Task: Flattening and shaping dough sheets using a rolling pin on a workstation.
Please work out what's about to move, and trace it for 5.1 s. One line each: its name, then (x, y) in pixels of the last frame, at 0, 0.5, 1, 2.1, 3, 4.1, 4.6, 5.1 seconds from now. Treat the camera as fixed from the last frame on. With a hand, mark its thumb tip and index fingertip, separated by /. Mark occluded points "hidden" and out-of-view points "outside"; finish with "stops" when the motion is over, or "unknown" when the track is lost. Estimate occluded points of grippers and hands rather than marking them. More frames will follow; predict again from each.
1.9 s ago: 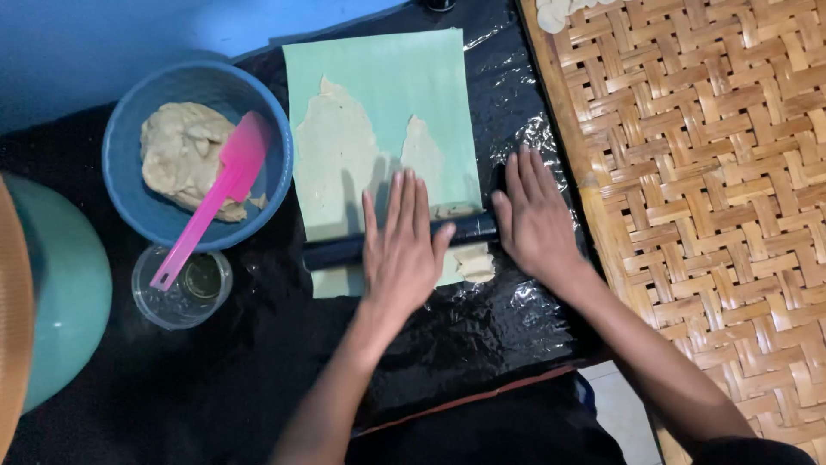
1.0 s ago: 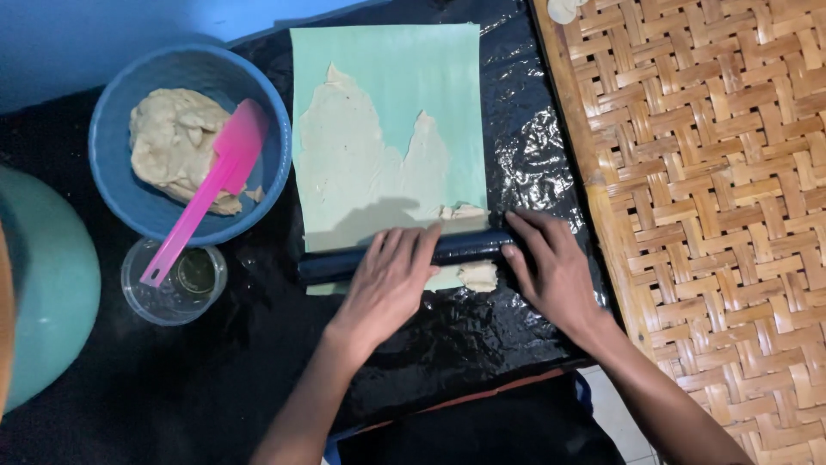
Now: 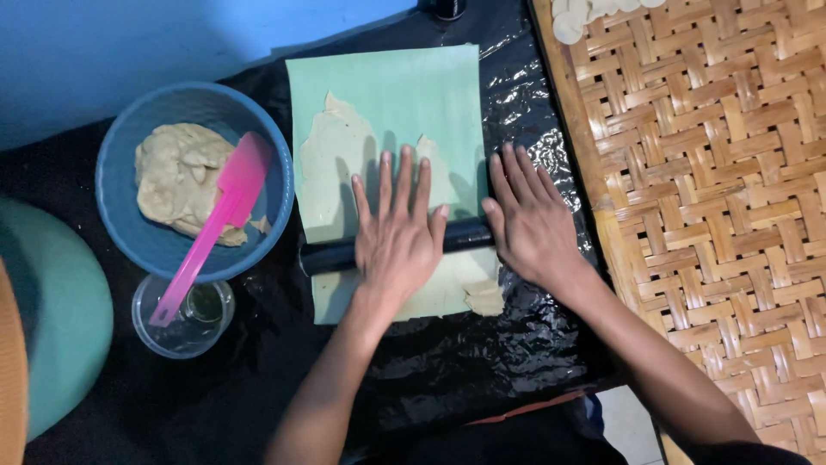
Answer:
black rolling pin: (426, 240) (431, 240) (436, 264) (435, 277) (427, 249) (433, 274) (433, 287) (423, 237)
green sheet with flattened dough: (391, 183) (396, 188) (406, 204) (398, 227) stops
left hand: (442, 204)/(420, 159) (459, 243)/(430, 212) (460, 281)/(444, 239) (465, 253)/(427, 201) (450, 185)/(409, 135) (459, 271)/(422, 221) (459, 301)/(425, 252) (452, 192)/(410, 139)
right hand: (487, 200)/(500, 156) (472, 145)/(482, 88) (474, 139)/(486, 118) (499, 247)/(513, 199) (490, 168)/(508, 125) (493, 255)/(507, 207) (492, 287)/(511, 235) (477, 182)/(493, 134)

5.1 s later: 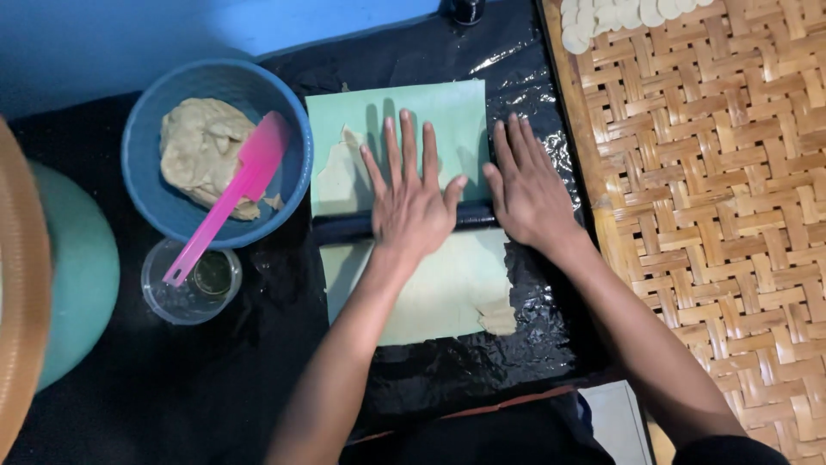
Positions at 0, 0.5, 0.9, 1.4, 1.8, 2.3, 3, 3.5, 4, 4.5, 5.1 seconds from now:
black rolling pin: (432, 218) (432, 222) (441, 255) (431, 211) (430, 178) (429, 186) (440, 246) (441, 251) (436, 210) (434, 220) (435, 231)
left hand: (462, 175)/(426, 124) (461, 236)/(441, 198) (451, 272)/(439, 237) (456, 185)/(418, 139) (445, 110)/(404, 61) (443, 203)/(439, 163) (461, 246)/(431, 196) (462, 254)/(431, 207) (454, 163)/(421, 113) (452, 186)/(421, 138) (457, 218)/(418, 165)
right hand: (488, 167)/(504, 123) (508, 120)/(515, 104) (504, 240)/(515, 219) (494, 176)/(507, 133) (486, 108)/(502, 71) (473, 113)/(476, 59) (489, 242)/(498, 194) (485, 254)/(507, 201) (478, 165)/(494, 117) (488, 217)/(507, 171) (481, 231)/(512, 179)

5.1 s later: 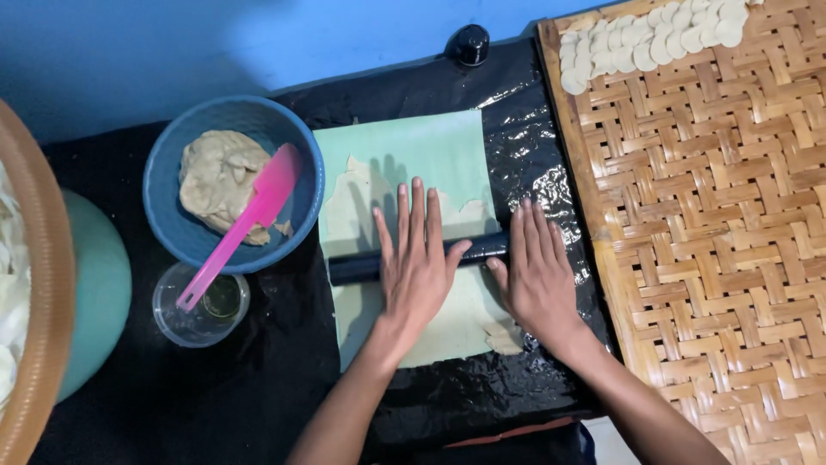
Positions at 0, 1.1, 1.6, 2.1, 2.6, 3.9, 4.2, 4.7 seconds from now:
black rolling pin: (444, 253) (442, 220) (448, 235) (455, 265) (446, 255) (449, 302) (452, 306) (446, 319)
green sheet with flattened dough: (413, 239) (419, 199) (416, 167) (420, 159) (414, 169) stops
left hand: (465, 240)/(428, 188) (447, 237)/(443, 197) (455, 252)/(445, 208) (456, 279)/(436, 224) (455, 260)/(428, 206) (436, 356)/(427, 311) (439, 344)/(419, 300) (416, 340)/(410, 318)
right hand: (489, 254)/(521, 204) (489, 94)/(491, 78) (484, 184)/(508, 142) (501, 250)/(531, 201) (497, 241)/(525, 194) (515, 331)/(517, 286) (526, 357)/(518, 313) (503, 338)/(504, 304)

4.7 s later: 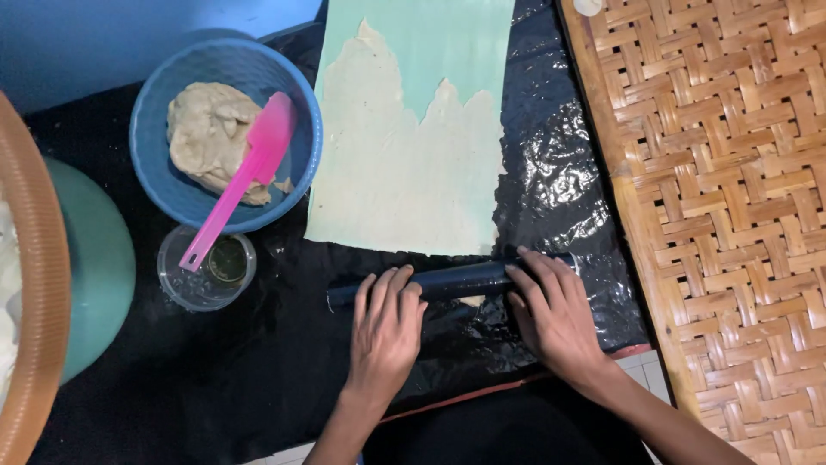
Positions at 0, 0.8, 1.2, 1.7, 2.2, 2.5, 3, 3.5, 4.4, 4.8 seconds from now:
black rolling pin: (452, 282) (350, 232) (288, 226) (293, 228) (297, 238) (309, 256) (350, 307) (303, 309) (301, 300) (301, 300)
green sheet with flattened dough: (413, 119) (413, 119) (413, 119) (413, 119) (413, 119) (427, 152) (445, 206) (430, 202) (438, 185) (438, 185)
pink spatula: (243, 178) (243, 178) (243, 178) (243, 178) (243, 178) (243, 178) (243, 178) (243, 178) (399, 249) (492, 257)
small lump of dough: (472, 300) (463, 290) (506, 243) (441, 144) (435, 171) stops
left hand: (423, 304)/(415, 282) (399, 297)/(364, 287) (343, 284)/(298, 262) (344, 285)/(318, 269) (348, 297)/(327, 281) (357, 314)/(339, 296) (375, 364)/(355, 358) (314, 339)/(273, 336) (407, 307)/(399, 304) (495, 285)/(492, 287)
right hand: (512, 297)/(511, 263) (474, 310)/(477, 281) (521, 247)/(518, 238) (454, 139)/(448, 130) (426, 89)/(419, 74) (476, 35)/(470, 4) (468, 77)/(472, 65) (472, 78)/(481, 61) (517, 85)/(529, 79) (506, 110)/(535, 72)

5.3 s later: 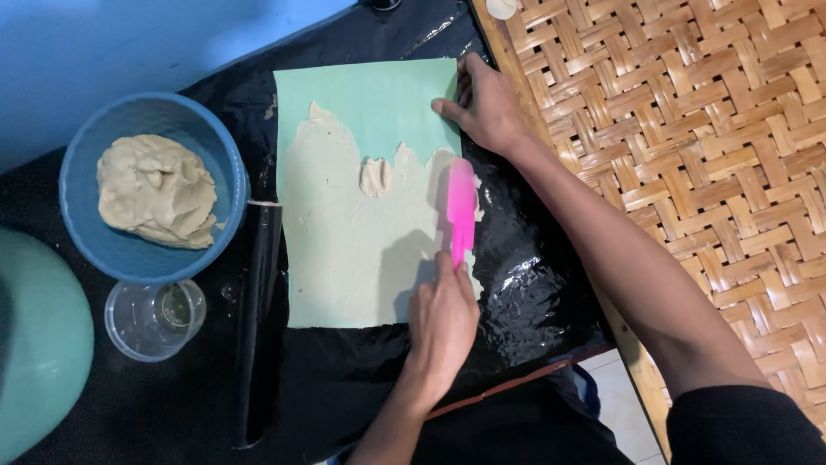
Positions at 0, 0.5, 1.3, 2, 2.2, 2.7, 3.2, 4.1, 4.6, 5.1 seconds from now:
pink spatula: (460, 245) (451, 276) (448, 286) (484, 278) (508, 292) (447, 309) (457, 318) (478, 318) (365, 335) (192, 346)
tiny dough scrap: hidden hidden (481, 284) (481, 284) (481, 284) (481, 284) (484, 280) (416, 225) (376, 192) hidden
left hand: (458, 267)/(455, 267) (453, 308)/(452, 314) (454, 312)/(447, 321) (479, 309)/(475, 302) (500, 329)/(490, 338) (452, 337)/(443, 355) (461, 344)/(451, 363) (480, 343)/(471, 359) (370, 374)/(369, 386) (201, 415)/(180, 411)
right hand: (435, 105)/(460, 80) (435, 106)/(461, 77) (434, 106)/(458, 80) (435, 98)/(462, 78) (439, 96)/(458, 66) (521, 273)/(511, 240) (496, 289)/(495, 276) (502, 298)/(497, 279) (401, 196)/(391, 184) (440, 148)/(465, 105)

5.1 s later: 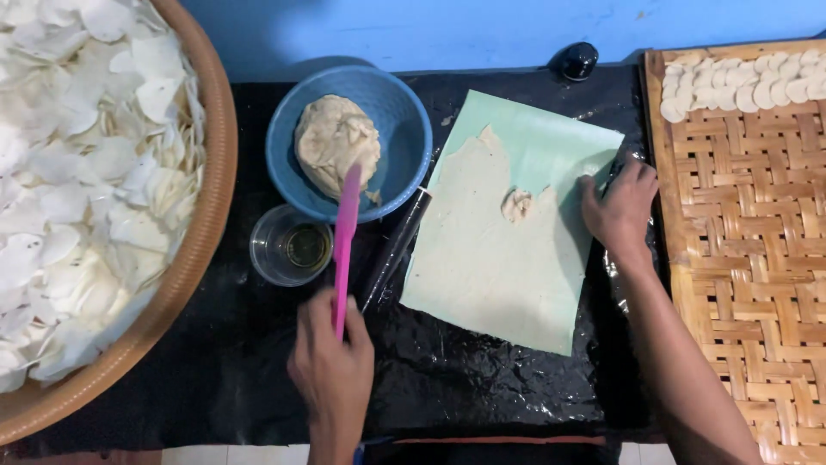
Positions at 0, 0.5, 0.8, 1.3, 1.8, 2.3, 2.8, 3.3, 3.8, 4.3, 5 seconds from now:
black rolling pin: (374, 287) (374, 287) (374, 287) (392, 252) (401, 260) (358, 239) (459, 240) (511, 274) (522, 253) (520, 243) (526, 244)
green sheet with flattened dough: (511, 222) (528, 225) (541, 249) (539, 258) (539, 258) (539, 258) (539, 258) (534, 269) (538, 255) stops
pink spatula: (343, 253) (374, 193) (369, 207) (369, 207) (421, 344) (423, 217) (369, 170) stops
left hand: (350, 303)/(335, 293) (386, 243)/(354, 220) (396, 307)/(351, 279) (405, 278)/(379, 238) (394, 304)/(374, 258) (369, 305)/(326, 261) (440, 306)/(410, 259) (489, 293)/(499, 257) (505, 264)/(513, 225) (531, 230)/(505, 176) (526, 219)/(505, 175)
right hand: (589, 178)/(628, 150) (620, 155)/(622, 159) (617, 163)/(620, 168) (526, 268)/(522, 257) (420, 357)/(425, 350) (416, 222)/(427, 223) (524, 164)/(529, 131) (559, 169)/(565, 145) (565, 247)/(575, 206) (567, 206)/(582, 161) (568, 202)/(579, 162)

